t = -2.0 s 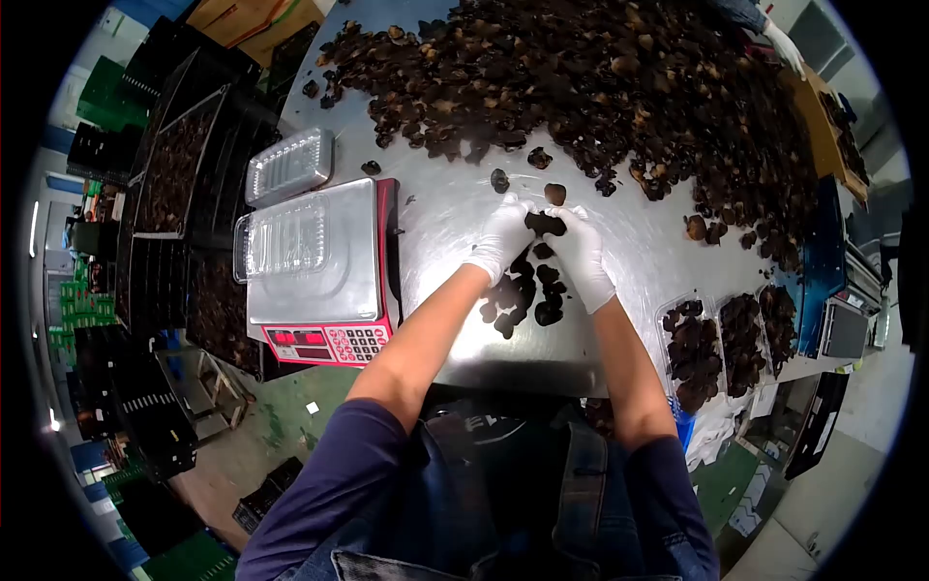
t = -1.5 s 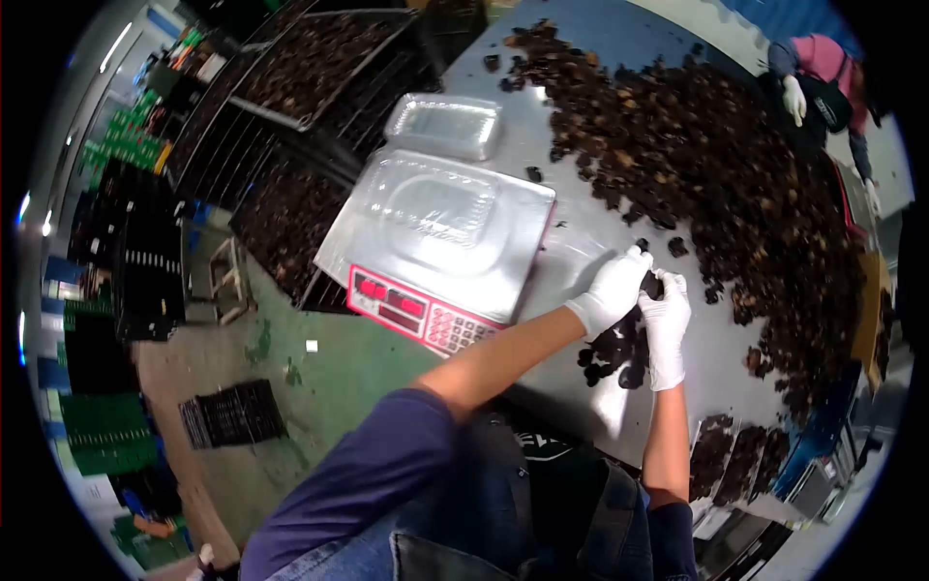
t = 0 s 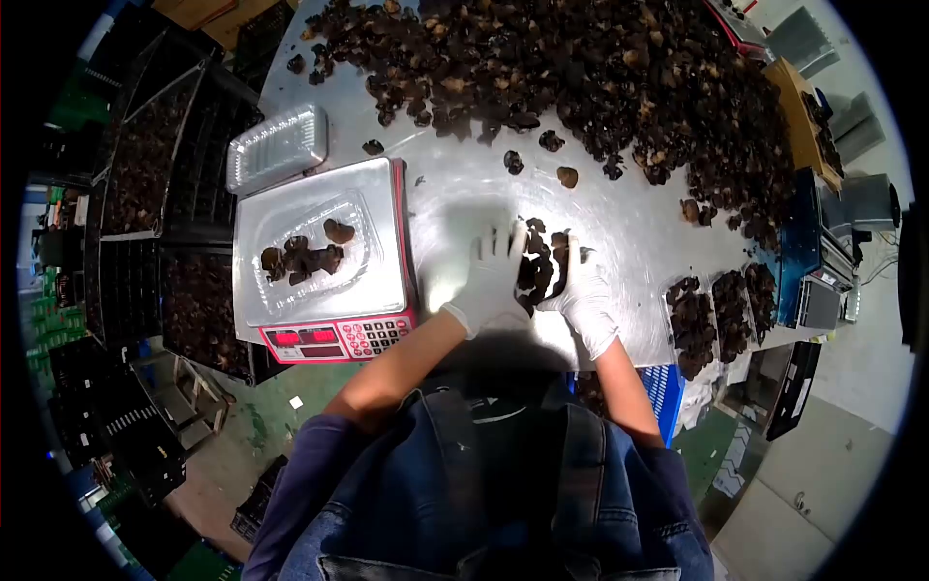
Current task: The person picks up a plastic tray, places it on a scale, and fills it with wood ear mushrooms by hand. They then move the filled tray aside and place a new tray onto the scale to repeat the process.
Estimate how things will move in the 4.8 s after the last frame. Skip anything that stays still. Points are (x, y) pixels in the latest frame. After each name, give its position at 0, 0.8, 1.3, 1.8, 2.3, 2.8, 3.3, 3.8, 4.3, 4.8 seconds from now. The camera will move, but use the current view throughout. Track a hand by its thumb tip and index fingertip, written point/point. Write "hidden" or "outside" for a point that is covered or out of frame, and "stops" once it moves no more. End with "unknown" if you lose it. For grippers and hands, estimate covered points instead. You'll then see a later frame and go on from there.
clear plastic tray: (308, 250) (308, 250) (308, 250) (308, 250) (308, 250) (308, 250) (308, 250) (308, 250) (308, 250) (277, 265)
large handful of wood ear mushrooms: (540, 267) (472, 246) (306, 250) (311, 252) (311, 252) (311, 252) (311, 252) (311, 252) (311, 252) (289, 262)
left hand: (526, 305)/(518, 228) (448, 255)/(447, 226) (303, 282)/(262, 246) (352, 290)/(331, 246) (510, 256)/(508, 248) (506, 159)/(503, 146) (500, 125)/(497, 111) (495, 153)/(492, 142) (285, 273)/(271, 255) (219, 300)/(216, 284)
right hand: (542, 311)/(575, 234) (473, 268)/(456, 221) (327, 268)/(299, 221) (547, 222)/(553, 197) (564, 174)/(571, 155) (531, 127)/(533, 108) (566, 117)/(553, 117) (620, 358)/(613, 344) (320, 204)/(321, 202) (326, 192)/(321, 184)

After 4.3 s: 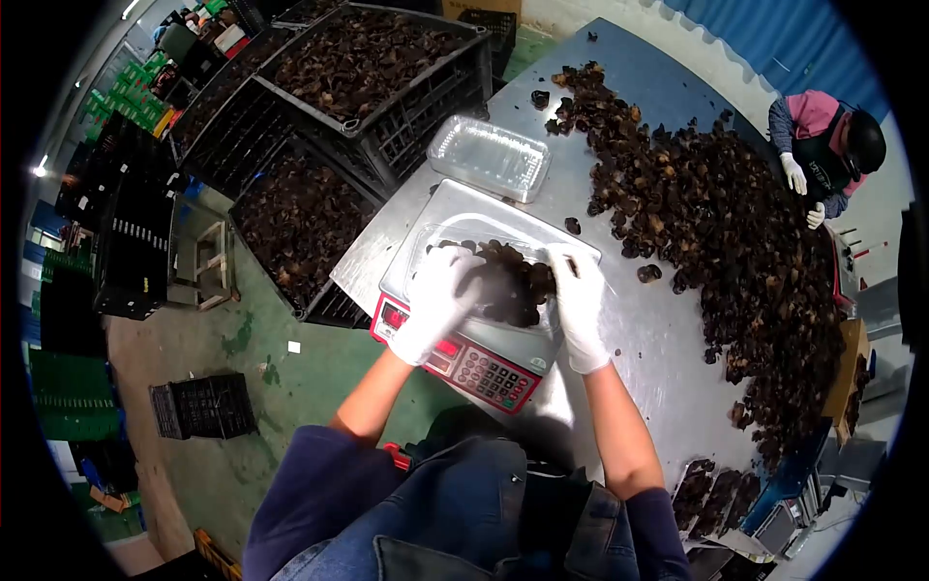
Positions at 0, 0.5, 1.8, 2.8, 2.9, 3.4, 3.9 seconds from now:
clear plastic tray: (493, 279) (484, 273) (486, 277) (483, 284) (496, 285) (645, 387) (663, 472)
large handful of wood ear mushrooms: (501, 280) (483, 274) (485, 278) (487, 283) (501, 286) (647, 390) (663, 474)
left hand: (478, 282)/(480, 259) (399, 254)/(407, 239) (412, 238)/(414, 226) (432, 258)/(420, 238) (447, 257)/(433, 237) (637, 354)/(634, 320) (696, 429)/(702, 414)
right hand: (558, 258)/(555, 255) (575, 256)/(561, 241) (606, 291)/(604, 277) (548, 306)/(571, 285) (562, 312)/(590, 299) (674, 437)/(680, 424) (658, 515)/(659, 506)

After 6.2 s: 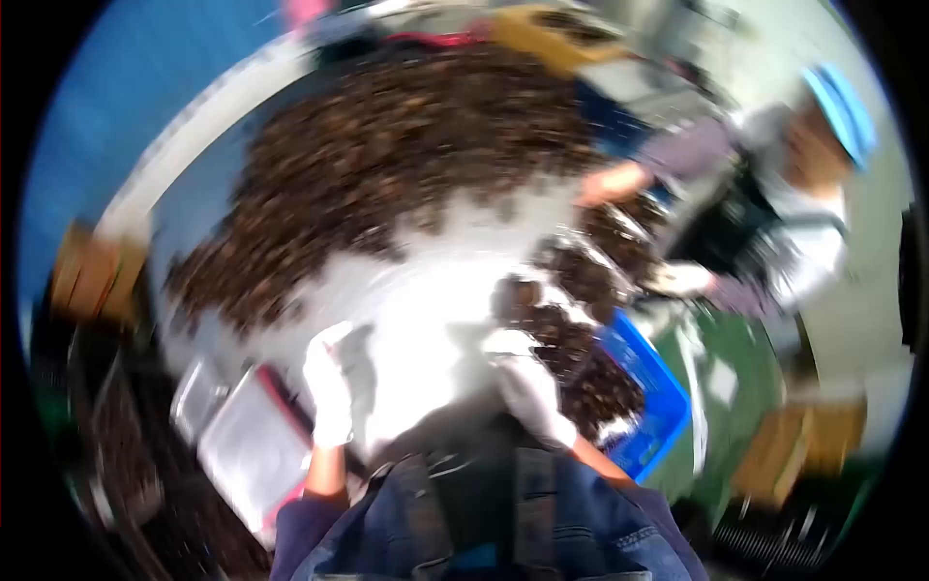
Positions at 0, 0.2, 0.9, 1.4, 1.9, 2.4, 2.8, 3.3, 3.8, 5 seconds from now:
clear plastic tray: (199, 399) (199, 399) (196, 405) (197, 403) (227, 466) (243, 459) stops
left hand: (313, 351)/(330, 340) (216, 402)/(222, 392) (204, 412)/(206, 411) (207, 412)/(208, 409) (245, 477)/(236, 472) (306, 481)/(287, 459) (390, 384)/(356, 361) (356, 350)/(315, 342) stops
right hand: (507, 379)/(502, 366) (429, 401)/(416, 388) (392, 430)/(379, 394) (389, 428)/(377, 394) (381, 424)/(366, 390) (342, 357)/(346, 356) (490, 336)/(491, 324) (438, 178)/(445, 160) (358, 290)/(358, 257) (383, 122)/(383, 108)

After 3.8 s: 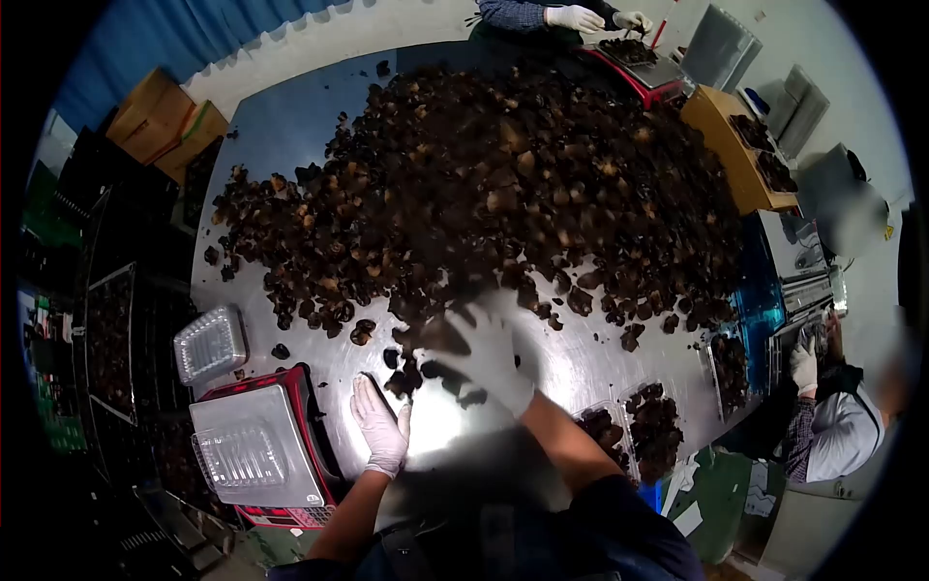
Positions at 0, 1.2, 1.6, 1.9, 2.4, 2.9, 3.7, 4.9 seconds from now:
left hand: (408, 406)/(363, 379) (411, 403)/(365, 379) (411, 402)/(364, 379) (405, 405)/(368, 378) (401, 447)/(365, 424) (404, 446)/(368, 422) (405, 441)/(400, 423) (435, 463)/(417, 433)
right hand: (443, 351)/(458, 312) (556, 163)/(563, 146) (556, 463)/(555, 455) (534, 487)/(534, 466) (402, 389)/(407, 359) (403, 372)/(396, 359) (466, 456)/(468, 430) (457, 464)/(461, 448)

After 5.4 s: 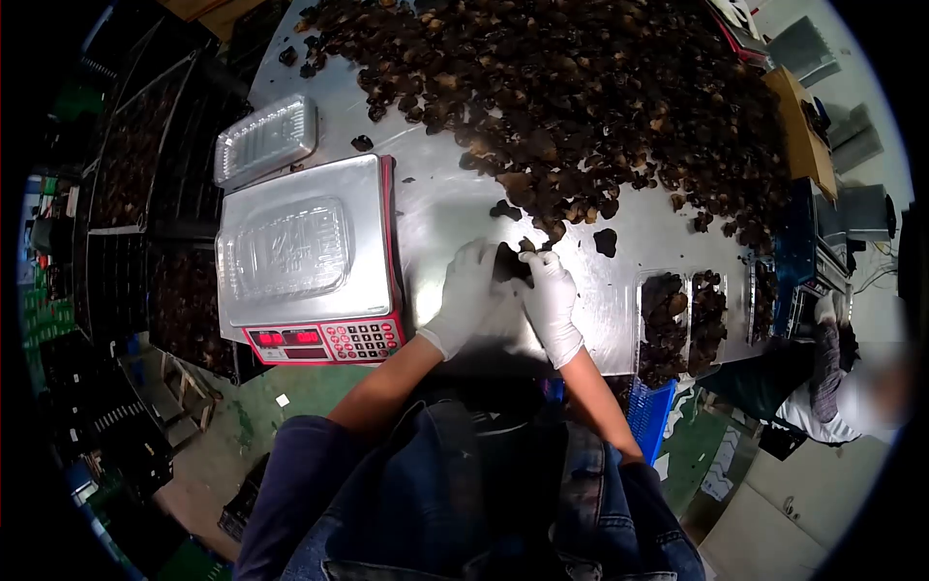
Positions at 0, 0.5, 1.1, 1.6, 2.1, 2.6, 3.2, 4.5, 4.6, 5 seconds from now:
handful of wood ear mushrooms: (511, 264) (511, 266) (540, 260) (531, 227) (516, 250) (532, 259) (508, 255) (539, 254) stops
left hand: (502, 291)/(492, 241) (490, 282)/(490, 241) (507, 269)/(507, 254) (506, 244)/(513, 206) (484, 288)/(472, 244) (518, 205)/(518, 191) (476, 281)/(479, 253) (518, 293)/(494, 205) (520, 285)/(504, 196) (528, 277)/(531, 233)
right hand: (520, 280)/(524, 262) (521, 285)/(531, 263) (531, 273)/(543, 250) (526, 266)/(530, 232) (547, 264)/(561, 236) (545, 255)/(554, 234) (537, 251)/(542, 235) (537, 292)/(584, 217) (538, 288)/(576, 212) (530, 277)/(550, 230)

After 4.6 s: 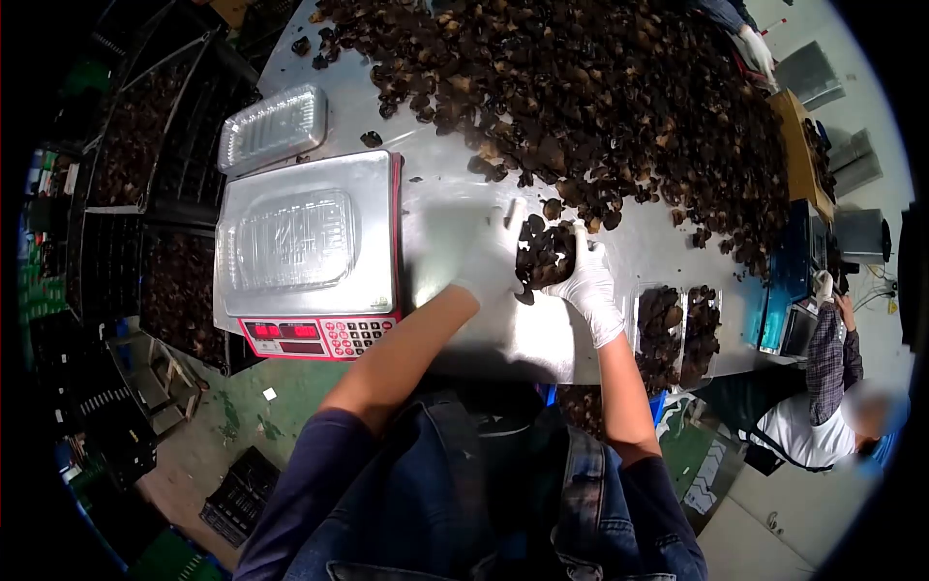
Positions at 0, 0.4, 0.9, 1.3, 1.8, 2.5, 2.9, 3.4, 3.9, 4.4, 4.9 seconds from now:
handful of wood ear mushrooms: (546, 254) (542, 259) (530, 261) (268, 242) (277, 242) stops
left hand: (522, 290)/(512, 202) (529, 283)/(536, 239) (510, 272)/(515, 238) (272, 263)/(263, 224) (269, 276)/(224, 208) (552, 215)/(548, 206) (521, 231)/(526, 221) (485, 163)/(480, 159) (464, 204)/(461, 192) (258, 251)/(247, 239) (269, 260)/(230, 233)
right hand: (539, 294)/(580, 222) (532, 283)/(554, 237) (520, 281)/(523, 242) (290, 255)/(271, 217) (535, 211)/(552, 194) (588, 225)/(607, 218) (631, 222)/(631, 222) (614, 205)/(618, 190) (614, 199)/(620, 188) (341, 246)/(338, 224) (560, 181)/(572, 171)

